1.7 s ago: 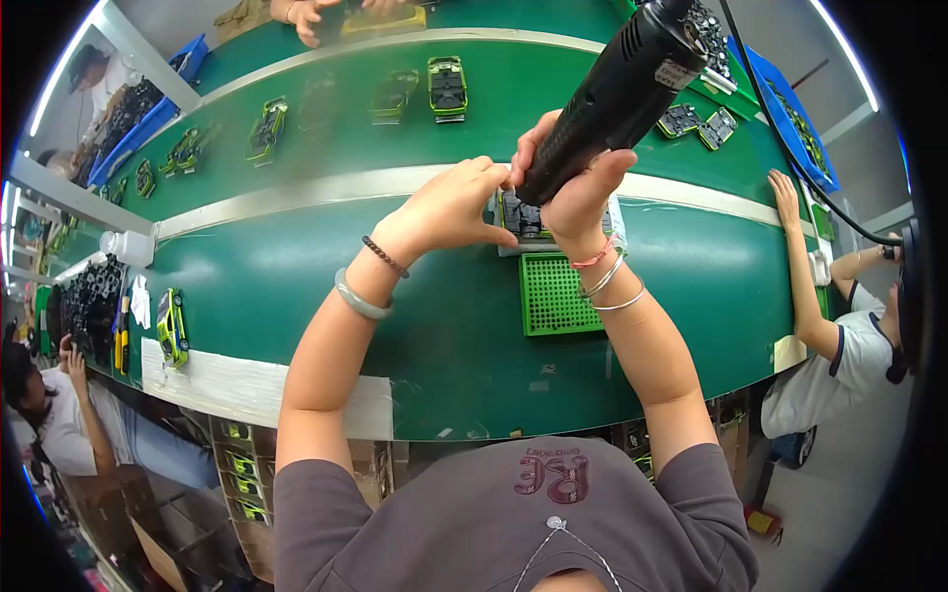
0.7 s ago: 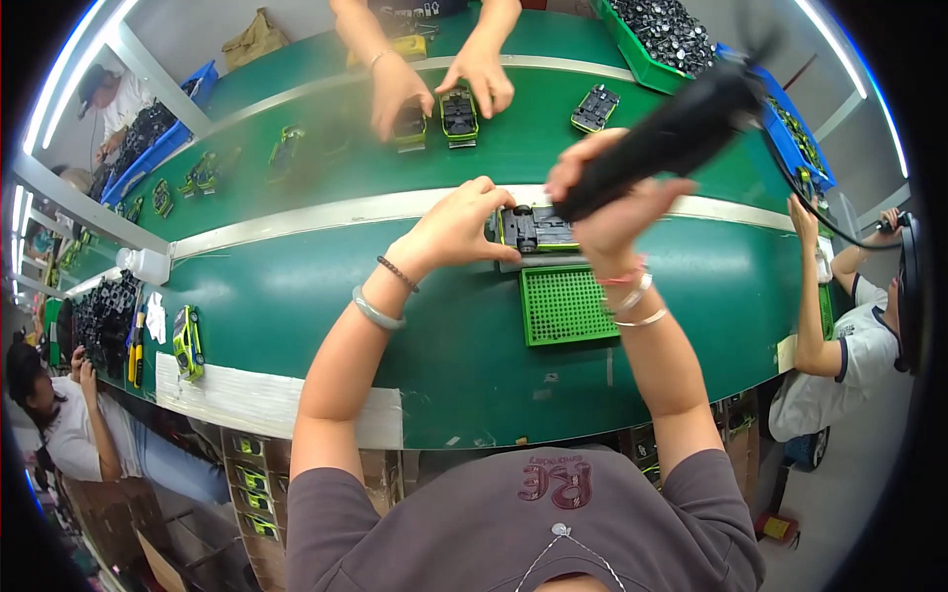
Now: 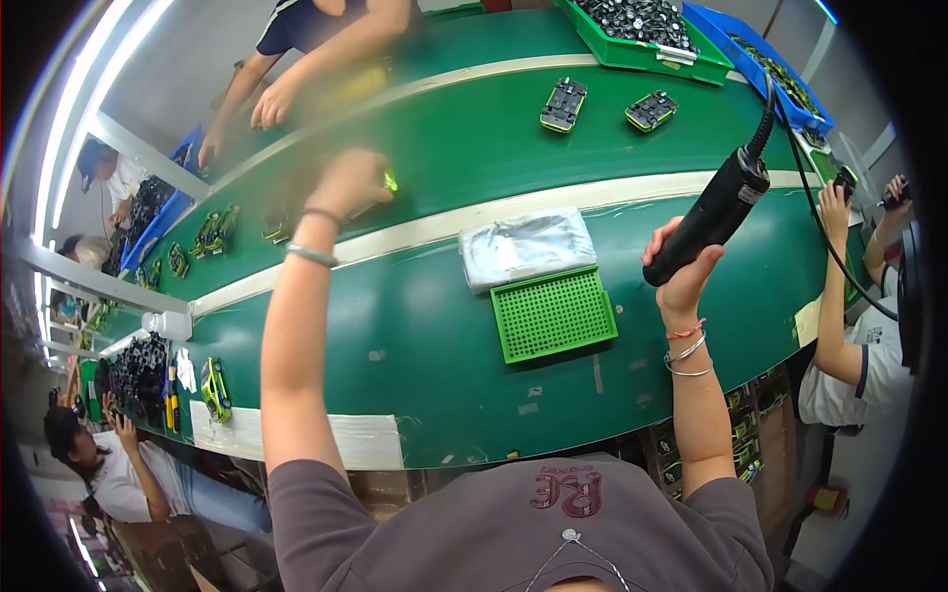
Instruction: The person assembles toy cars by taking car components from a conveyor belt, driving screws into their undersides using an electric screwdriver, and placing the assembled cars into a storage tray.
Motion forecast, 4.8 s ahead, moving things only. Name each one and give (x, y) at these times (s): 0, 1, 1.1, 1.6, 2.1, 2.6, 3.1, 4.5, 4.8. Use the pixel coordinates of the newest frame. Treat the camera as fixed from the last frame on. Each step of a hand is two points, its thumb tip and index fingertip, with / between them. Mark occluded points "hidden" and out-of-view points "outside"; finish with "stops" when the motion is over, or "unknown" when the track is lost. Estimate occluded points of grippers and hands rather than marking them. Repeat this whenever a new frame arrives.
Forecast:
black electric screwdriver: (711, 216) (719, 219) (721, 214) (716, 209) (721, 223) (716, 228) (715, 230) (687, 285) (675, 286)
lime green toy car: (370, 189) (304, 260) (244, 346) (335, 496) hidden hidden hidden hidden hidden
lime green toy car: (563, 105) (563, 105) (563, 105) (563, 105) (563, 105) (563, 105) (597, 105) (535, 240) (535, 240)
left hand: (386, 198)/(383, 166) (299, 281)/(281, 259) (252, 366)/(228, 354) (313, 475)/(313, 482) (279, 463)/(277, 460) (479, 158)/(469, 138) (596, 124)/(593, 98) (523, 263)/(535, 232) (521, 263)/(536, 232)
right hand: (728, 253)/(667, 234) (745, 241)/(682, 213) (751, 237)/(687, 207) (743, 231)/(682, 208) (744, 257)/(686, 229) (723, 272)/(664, 246) (731, 270)/(667, 246) (725, 352)/(612, 293) (705, 352)/(599, 295)

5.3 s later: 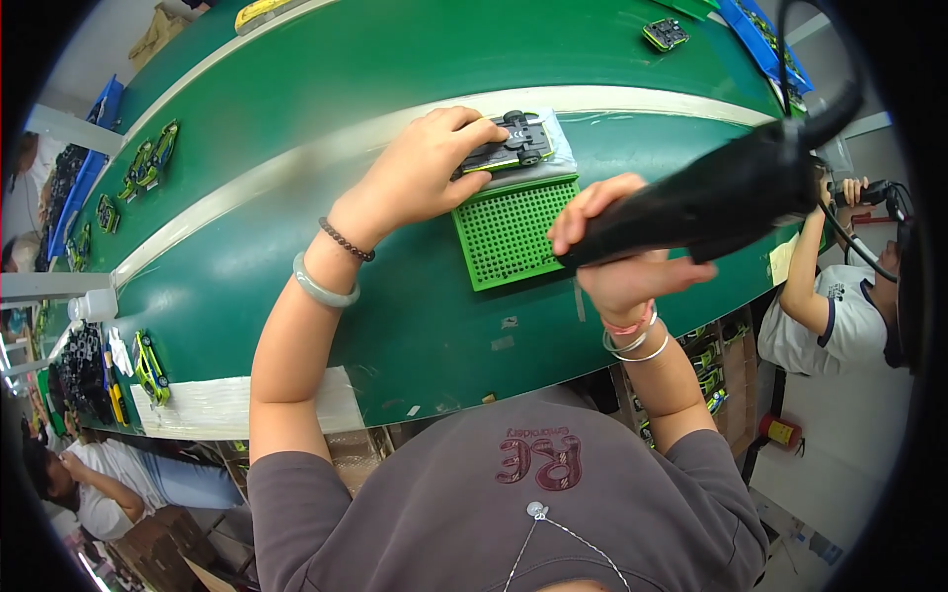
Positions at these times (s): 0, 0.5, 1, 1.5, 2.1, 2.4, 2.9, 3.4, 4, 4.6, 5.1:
black electric screwdriver: (696, 197) (688, 47) (660, 43) (643, 36) (622, 36) (621, 39) (703, 214) (682, 236) (744, 190) (481, 10) (409, 28)
lime green toy car: (496, 145) (494, 145) (497, 144) (496, 146) (494, 147) (496, 147) (493, 145) (489, 143) (477, 143) (462, 151) (467, 154)
right hand: (733, 282)/(594, 200) (740, 114)/(595, 53) (707, 99)/(578, 59) (679, 79)/(563, 60) (674, 70)/(555, 60) (667, 59)/(555, 63) (745, 304)/(599, 207) (710, 326)/(579, 228) (784, 288)/(622, 151) (536, 65)/(402, 78) (436, 67)/(383, 103)

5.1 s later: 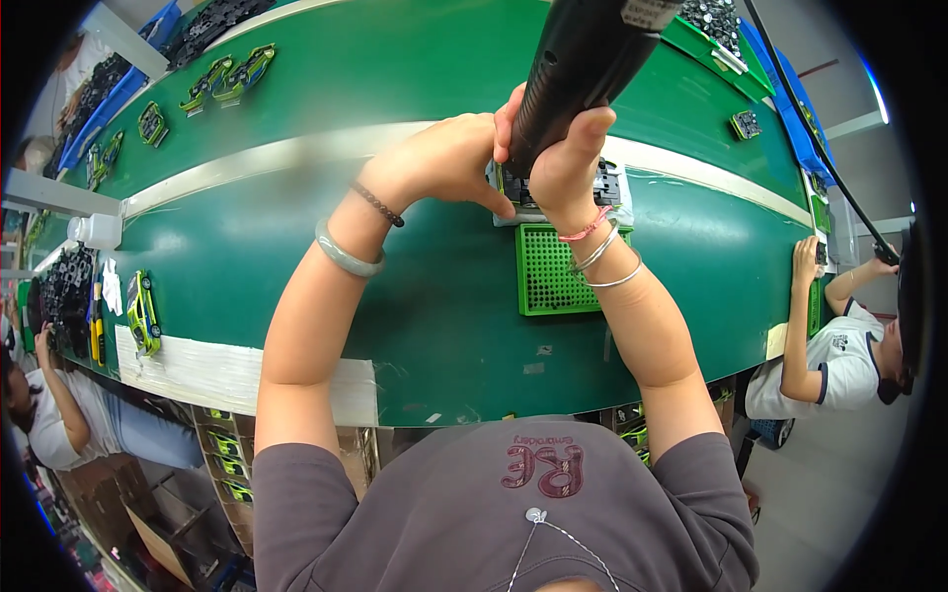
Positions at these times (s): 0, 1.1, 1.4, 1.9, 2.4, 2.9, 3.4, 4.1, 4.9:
black electric screwdriver: (585, 67) (731, 215) (711, 200) (722, 201) (748, 232) (750, 231) (749, 237) (745, 229) (745, 231)
lime green toy car: (554, 185) (516, 117) (388, 65) (483, 84) (619, 99) (378, 89) (549, 84) (367, 91) (279, 162)
left hand: (505, 214)/(504, 163) (487, 98)/(488, 47) (393, 79)/(412, 28) (503, 77)/(514, 45) (604, 106)/(618, 90) (377, 70)/(357, 59) (546, 51)/(543, 34) (362, 104)/(342, 84) (237, 196)/(281, 147)
right hand: (623, 122)/(513, 117) (740, 273)/(688, 222) (719, 254)/(683, 211) (727, 253)/(688, 210) (751, 272)/(704, 228) (753, 273)/(701, 222) (754, 282)/(702, 227) (747, 272)/(700, 222) (755, 268)/(708, 219)

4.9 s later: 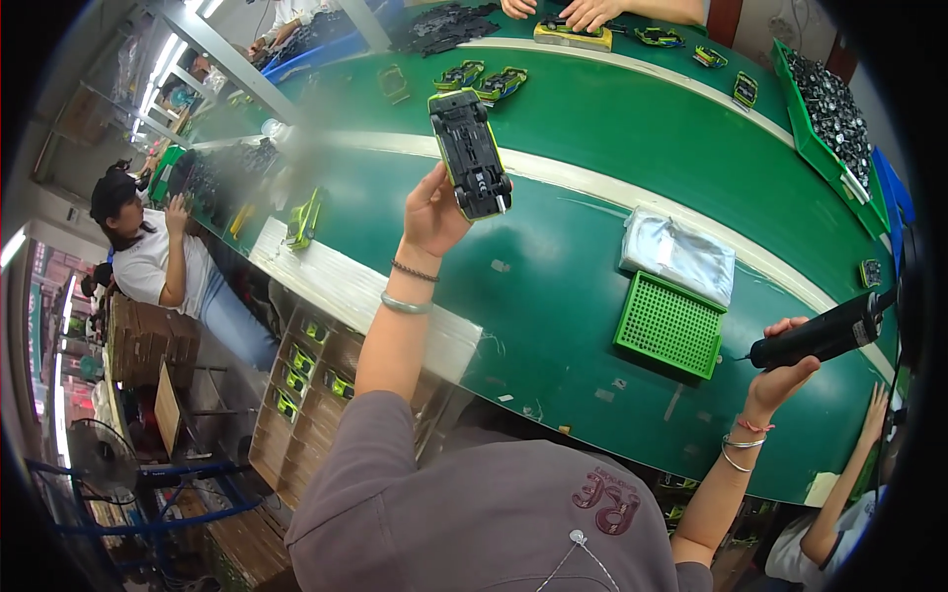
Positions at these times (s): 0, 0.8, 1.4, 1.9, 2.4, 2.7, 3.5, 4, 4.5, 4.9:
black electric screwdriver: (819, 334) (827, 333) (791, 302) (784, 298) (795, 299) (824, 354) (805, 347) (814, 340) (822, 356) (790, 354)
lime green toy car: (470, 152) (479, 168) (473, 200) (303, 401) hidden hidden hidden hidden hidden hidden
lime green toy car: hidden hidden hidden (682, 143) (682, 143) (682, 143) (697, 149) (701, 226) (690, 254) (690, 254)
left hand: (431, 161)/(474, 143) (481, 199)/(496, 154) (455, 234)/(471, 176) (285, 389)/(295, 380) (366, 339)/(354, 348) (320, 341)/(314, 341) (689, 172)/(691, 142) (675, 239)/(702, 207) (663, 269)/(697, 244) (665, 268)/(698, 245)
right hand: (817, 369)/(792, 321) (835, 362)/(810, 327) (784, 293)/(777, 324) (784, 291)/(781, 330) (788, 302)/(781, 329) (816, 387)/(797, 338) (796, 390)/(765, 334) (802, 387)/(767, 331) (814, 412)/(784, 337) (782, 437)/(734, 322)

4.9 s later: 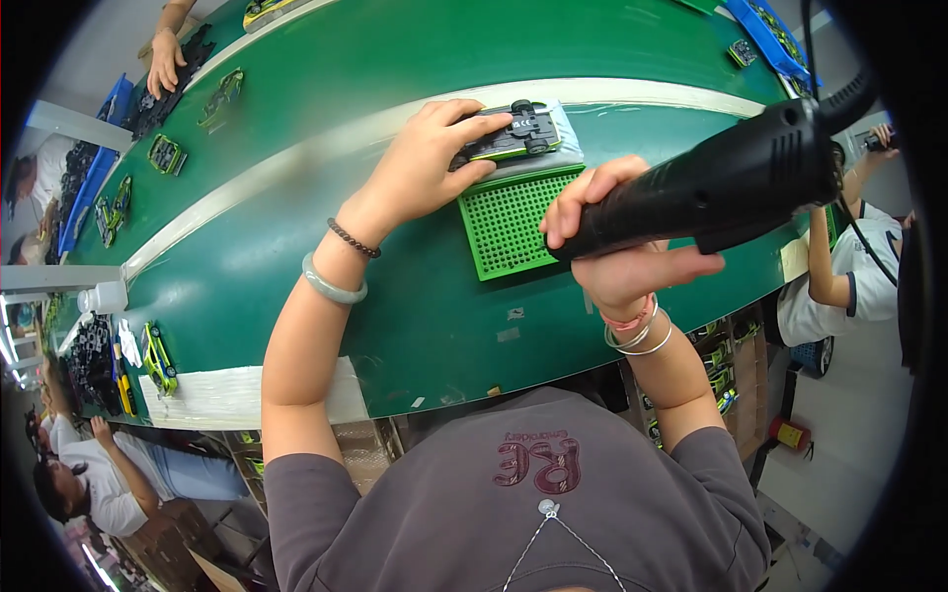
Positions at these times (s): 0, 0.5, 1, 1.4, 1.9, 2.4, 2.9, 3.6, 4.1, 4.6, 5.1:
black electric screwdriver: (696, 186) (670, 185) (659, 170) (723, 57) (669, 32) (609, 22) (709, 65) (676, 207) (672, 191) outside (640, 95)
lime green toy car: (504, 135) (503, 135) (504, 134) (505, 136) (502, 136) (504, 135) (504, 135) (503, 135) (494, 135) (477, 141) (481, 134)
left hand: (487, 165)/(508, 119) (487, 165)/(508, 119) (487, 165)/(507, 120) (486, 165)/(506, 123) (486, 166)/(505, 125) (487, 166)/(505, 123) (486, 163)/(505, 120) (491, 162)/(508, 121) (468, 167)/(473, 86) (442, 178)/(431, 119) (441, 173)/(429, 120)
right hand: (738, 283)/(600, 185) (701, 268)/(564, 192) (692, 255)/(550, 187) (779, 133)/(632, 42) (709, 86)/(591, 45) (647, 42)/(555, 62) (770, 142)/(618, 56) (712, 293)/(580, 208) (710, 293)/(569, 197) (623, 57)/(436, 46) (734, 205)/(523, 126)

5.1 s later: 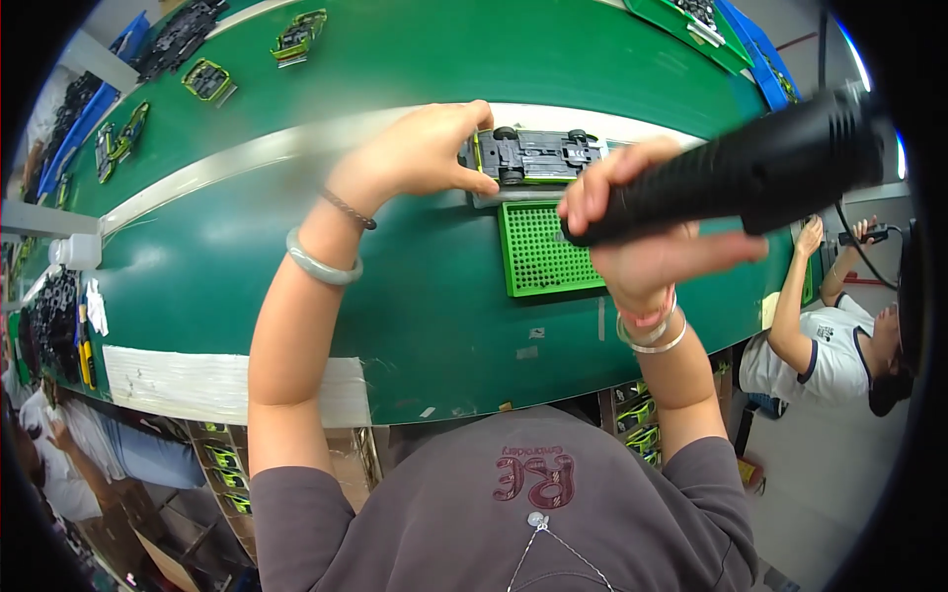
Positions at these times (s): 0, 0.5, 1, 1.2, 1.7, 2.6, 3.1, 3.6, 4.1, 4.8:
black electric screwdriver: (721, 175) (699, 241) (691, 230) (695, 224) (655, 42) (570, 27) (756, 194) (725, 205) stops
lime green toy car: (539, 157) (544, 161) (543, 159) (541, 159) (532, 162) (534, 165) (456, 90) (425, 73) (630, 98) (275, 109)
left hand: (491, 185)/(487, 130) (489, 188)/(483, 134) (487, 187)/(480, 131) (487, 186)/(480, 131) (489, 189)/(494, 129) (491, 190)/(493, 136) (438, 96)/(439, 36) (445, 78)/(448, 40) (620, 96)/(632, 91) (294, 110)/(305, 70)
right hand: (765, 273)/(619, 170) (724, 318)/(612, 227) (702, 307)/(583, 228) (719, 307)/(596, 221) (715, 139)/(532, 63) (602, 75)/(490, 88) (770, 250)/(693, 176) (735, 249)/(672, 202) (735, 255)/(673, 203) (734, 246)/(678, 195)

